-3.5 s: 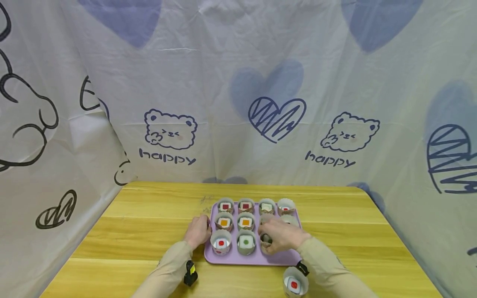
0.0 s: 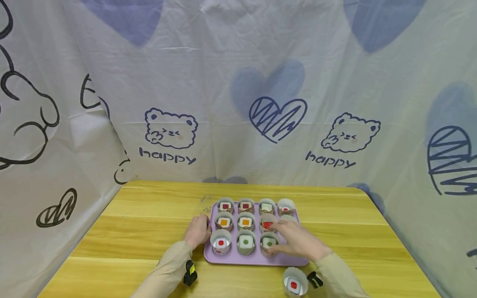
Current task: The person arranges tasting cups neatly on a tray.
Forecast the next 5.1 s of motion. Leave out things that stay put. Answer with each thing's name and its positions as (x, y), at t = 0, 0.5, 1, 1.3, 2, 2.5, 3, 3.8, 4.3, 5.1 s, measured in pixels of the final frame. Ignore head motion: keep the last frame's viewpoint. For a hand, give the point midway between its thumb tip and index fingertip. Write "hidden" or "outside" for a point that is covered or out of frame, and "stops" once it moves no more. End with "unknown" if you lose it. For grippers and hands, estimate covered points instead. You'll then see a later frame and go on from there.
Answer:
paper tasting cup with red-centered sushi: (295, 282) (295, 282) (295, 282) (295, 282) (295, 282) (295, 281) (295, 281) (297, 275) (299, 266) (299, 252)
right hand: (265, 235) (277, 241) (287, 248) (288, 257) (283, 271) (280, 275) (281, 277) (285, 271) (288, 261) (289, 246)

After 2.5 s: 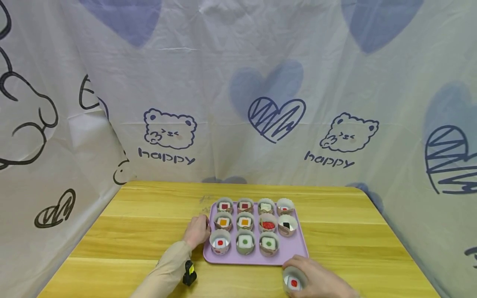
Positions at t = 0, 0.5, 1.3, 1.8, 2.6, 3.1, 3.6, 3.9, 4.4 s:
paper tasting cup with red-centered sushi: (294, 281) (294, 281) (296, 275) (298, 266) (298, 251) (297, 249) stops
right hand: (280, 275) (281, 276) (285, 270) (287, 261) (288, 246) (286, 243) stops

